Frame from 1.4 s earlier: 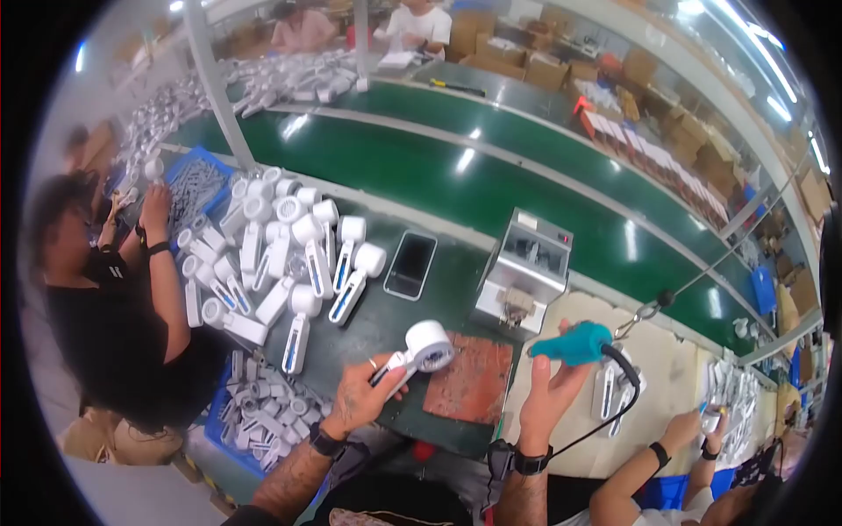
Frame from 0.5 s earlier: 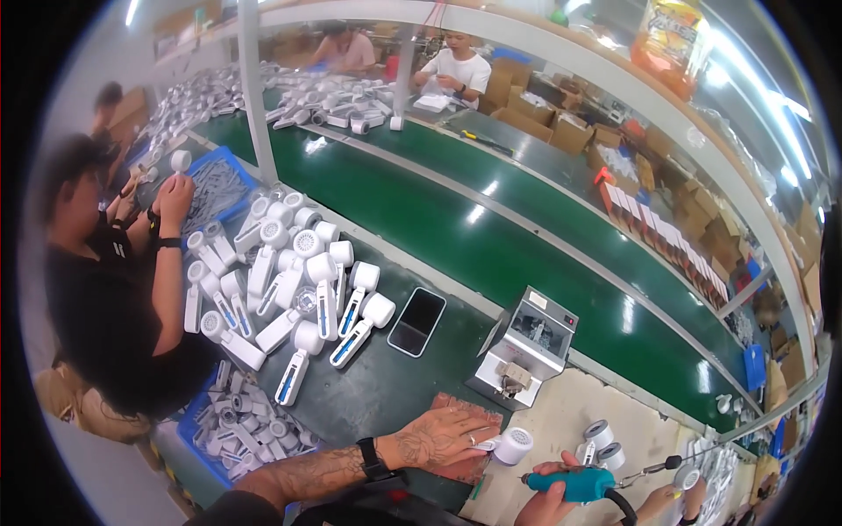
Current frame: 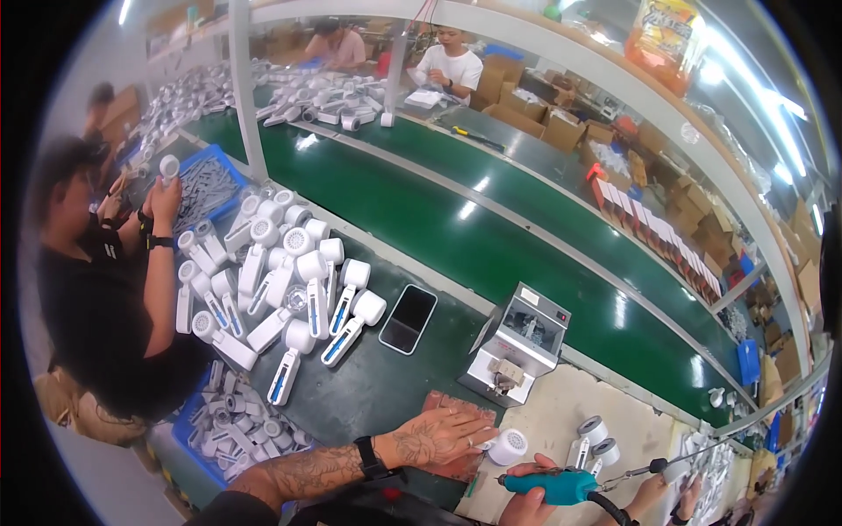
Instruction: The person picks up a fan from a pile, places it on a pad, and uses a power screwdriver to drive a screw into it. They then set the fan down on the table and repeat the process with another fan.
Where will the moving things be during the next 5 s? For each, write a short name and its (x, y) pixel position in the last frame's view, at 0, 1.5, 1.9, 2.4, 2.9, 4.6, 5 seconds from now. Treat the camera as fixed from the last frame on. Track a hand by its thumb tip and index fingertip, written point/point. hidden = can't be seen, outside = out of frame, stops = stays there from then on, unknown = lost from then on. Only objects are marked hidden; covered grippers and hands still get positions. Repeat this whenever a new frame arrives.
teal power screwdriver: (555, 487) (558, 453) (552, 447) (559, 460) (538, 504) (581, 474) (572, 385)
white handheld fan: (495, 447) (489, 444) (488, 439) (485, 453) (283, 262) hidden hidden
white handheld fan: (585, 441) (585, 441) (585, 441) (585, 441) (585, 441) (501, 447) (486, 436)
left hand: (475, 450)/(492, 427) (477, 445)/(489, 428) (476, 442)/(487, 423) (473, 455)/(486, 435) (270, 278)/(270, 268) (486, 451)/(498, 435) (475, 448)/(486, 421)
right hand: (539, 491)/(545, 459) (545, 460)/(535, 421) (533, 447)/(524, 430) (553, 462)/(534, 441) (572, 513)/(552, 482) (571, 473)/(566, 448) (553, 379)/(544, 360)

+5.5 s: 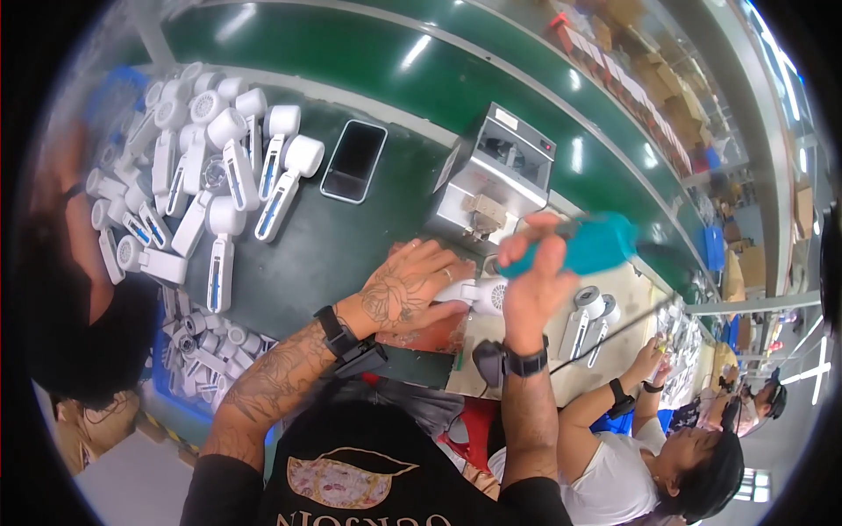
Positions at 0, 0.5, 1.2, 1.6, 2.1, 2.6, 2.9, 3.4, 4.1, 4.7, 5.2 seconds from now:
teal power screwdriver: (579, 249) (561, 270) (567, 205) (581, 276) (561, 299) (584, 317) (586, 389) (552, 404) (558, 434) (584, 348) (577, 322)
white handheld fan: (471, 293) (468, 298) (466, 294) (473, 295) (467, 295) (488, 310) (233, 172) hidden hidden hidden hidden
white handheld fan: (580, 317) (580, 317) (580, 317) (580, 317) (580, 317) (580, 317) (580, 317) (580, 317) (582, 317) (485, 311) (466, 314)
left hand: (461, 309)/(471, 274) (462, 312)/(470, 274) (460, 306)/(473, 274) (460, 302)/(469, 271) (460, 303)/(473, 275) (459, 318)/(470, 293) (239, 216)/(228, 189) (186, 98)/(192, 75) (575, 324)/(562, 304) (459, 316)/(468, 293) (456, 324)/(464, 293)
right hand: (557, 235)/(531, 222) (542, 261)/(520, 250) (545, 189)/(525, 188) (563, 256)/(533, 246) (541, 294)/(521, 279) (583, 313)/(553, 291) (590, 407)/(558, 357) (526, 410)/(513, 379) (535, 443)/(529, 404) (571, 345)/(556, 316) (561, 331)/(531, 281)

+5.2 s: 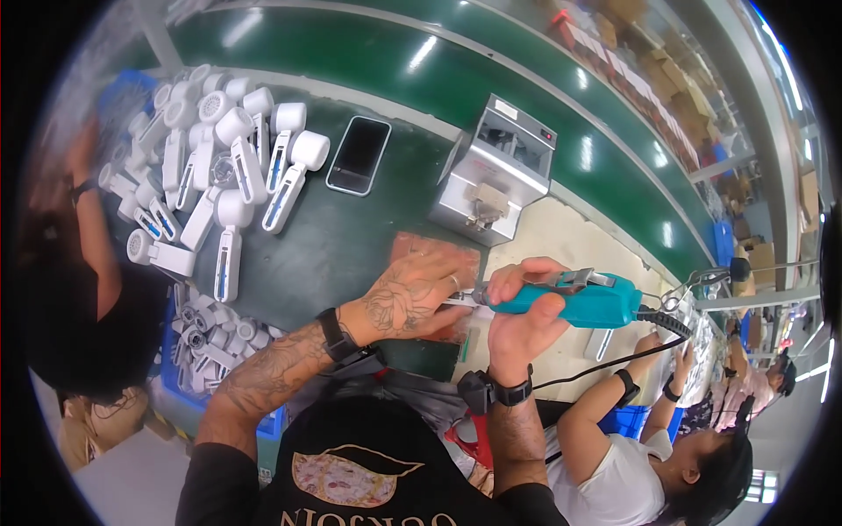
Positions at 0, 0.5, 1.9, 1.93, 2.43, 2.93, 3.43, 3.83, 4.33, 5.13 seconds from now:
teal power screwdriver: (576, 301) (568, 301) (557, 185) (558, 185) (571, 253) (556, 246) (560, 189) (575, 276) (558, 281) (577, 379)
white handheld fan: (466, 299) (464, 300) (465, 286) (465, 286) (469, 287) (468, 286) (463, 286) (466, 283) (464, 285) (143, 138)
left hand: (458, 312)/(465, 280) (458, 310)/(471, 268) (463, 303)/(473, 265) (463, 304)/(474, 266) (464, 300)/(468, 270) (465, 299)/(467, 266) (457, 299)/(471, 266) (456, 292)/(471, 260) (454, 291)/(472, 264) (153, 166)/(147, 150)
right hand: (560, 308)/(529, 263) (547, 303)/(519, 260) (531, 171)/(517, 173) (531, 173)/(517, 175) (547, 238)/(525, 226) (527, 237)/(508, 240) (533, 172)/(518, 174) (552, 270)/(530, 247) (534, 277)/(517, 267) (573, 396)/(540, 349)

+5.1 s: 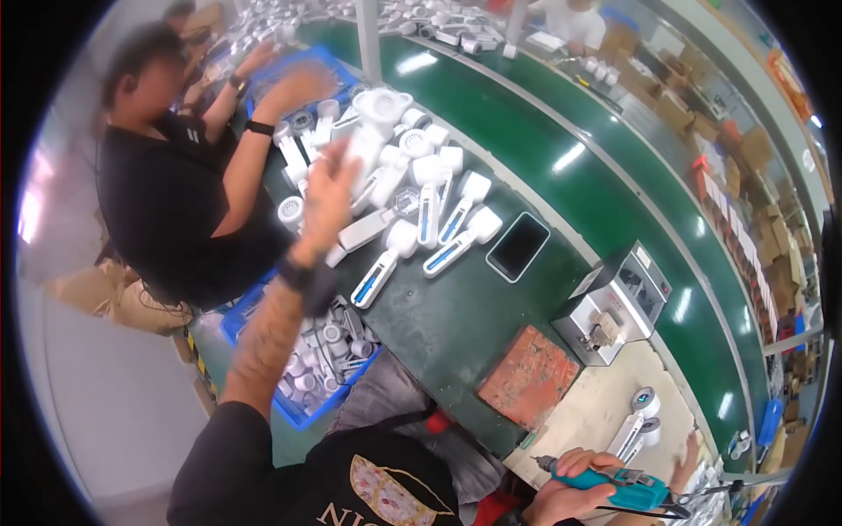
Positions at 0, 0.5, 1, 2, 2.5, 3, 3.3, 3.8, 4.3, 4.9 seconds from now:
teal power screwdriver: (616, 485) (591, 497) (581, 520) (670, 345) (659, 380) (643, 385) (643, 382) (661, 342) (648, 405) (632, 408)
white handheld fan: (635, 418) (635, 418) (635, 418) (561, 395) (565, 392) stops
left hand: (357, 161)/(352, 142) (523, 198)/(533, 187) (635, 442)/(624, 419) (551, 400)/(569, 380) (553, 398)/(573, 373) (553, 401)/(568, 376) (554, 399)/(567, 375) (550, 398)/(573, 373) stops
right hand: (609, 495)/(599, 455) (571, 498)/(568, 466) (559, 519)/(565, 484) (661, 327)/(646, 318) (647, 361)/(630, 354) (631, 373)/(613, 368) (631, 369)/(612, 369) (649, 322)/(639, 318) (635, 393)/(622, 375) (616, 394)/(604, 389)

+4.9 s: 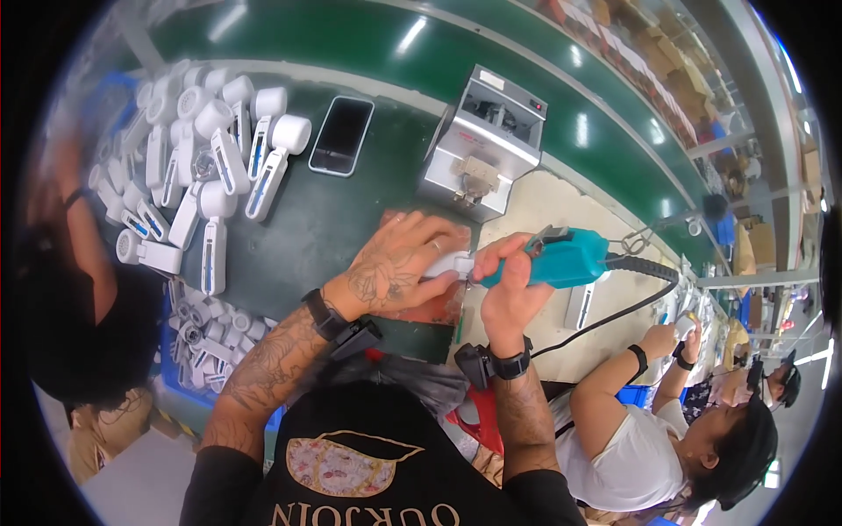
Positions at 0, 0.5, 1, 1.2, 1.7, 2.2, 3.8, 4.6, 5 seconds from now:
teal power screwdriver: (550, 260) (591, 362) (577, 383) (560, 387) (572, 418) (580, 315) (550, 227) (546, 167) (566, 259)
white handheld fan: (454, 266) (271, 166) hidden hidden hidden hidden hidden hidden hidden
white handheld fan: (584, 302) (584, 302) (584, 302) (584, 302) (585, 278) (503, 281) (458, 270) (455, 268) (460, 264)
left hand: (448, 278)/(463, 243) (262, 206)/(252, 174) (142, 101)/(134, 90) (305, 84)/(308, 62) (586, 293)/(572, 275) (479, 296)/(488, 278) (454, 285)/(462, 239) (452, 282)/(464, 243) (449, 272)/(461, 238)
right hand: (517, 252)/(503, 248) (599, 373)/(565, 328) (558, 388)/(545, 348) (531, 402)/(524, 355) (547, 428)/(540, 383) (566, 317)/(552, 289) (524, 218)/(503, 219) (527, 152)/(510, 153) (545, 247)/(520, 228)

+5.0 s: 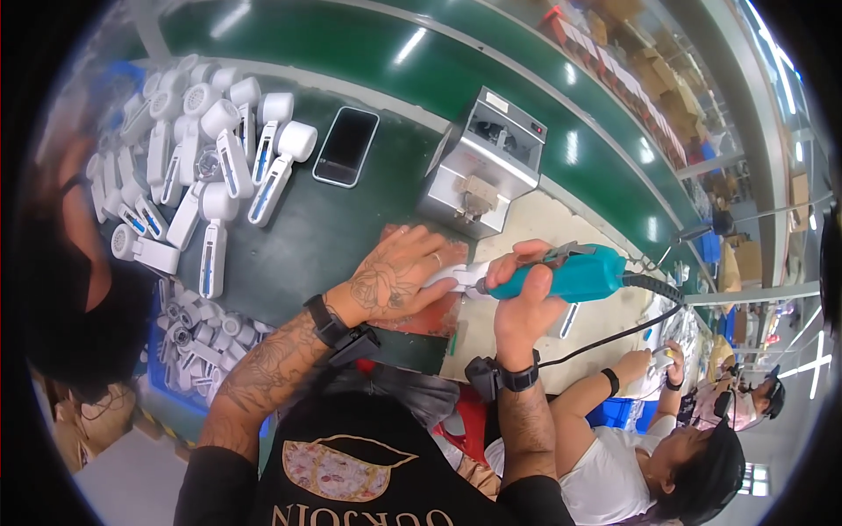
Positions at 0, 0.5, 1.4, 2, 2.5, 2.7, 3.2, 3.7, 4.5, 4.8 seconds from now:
teal power screwdriver: (563, 276) (549, 274) (580, 367) (546, 383) (550, 408) (560, 395) (608, 264) (544, 184) (549, 240) (556, 223)
white handheld fan: (459, 277) (454, 275) (126, 121) hidden hidden hidden hidden hidden hidden hidden
white handheld fan: (571, 317) (571, 317) (571, 317) (571, 317) (578, 290) (566, 293) (480, 286) (453, 275) (455, 279) (460, 276)
left hand: (448, 285)/(460, 252) (446, 282)/(462, 255) (132, 137)/(137, 122) (430, 188)/(434, 171) (570, 307)/(565, 283) (549, 296)/(551, 277) (453, 289)/(455, 262) (449, 291)/(458, 252) stops
right hand: (545, 265)/(520, 246) (524, 268)/(507, 261) (583, 377)/(556, 340) (523, 398)/(507, 354) (524, 423)/(516, 375) (535, 410)/(529, 366) (602, 260)/(566, 224) (520, 171)/(504, 172) (526, 234)/(506, 231) (531, 208)/(511, 210)

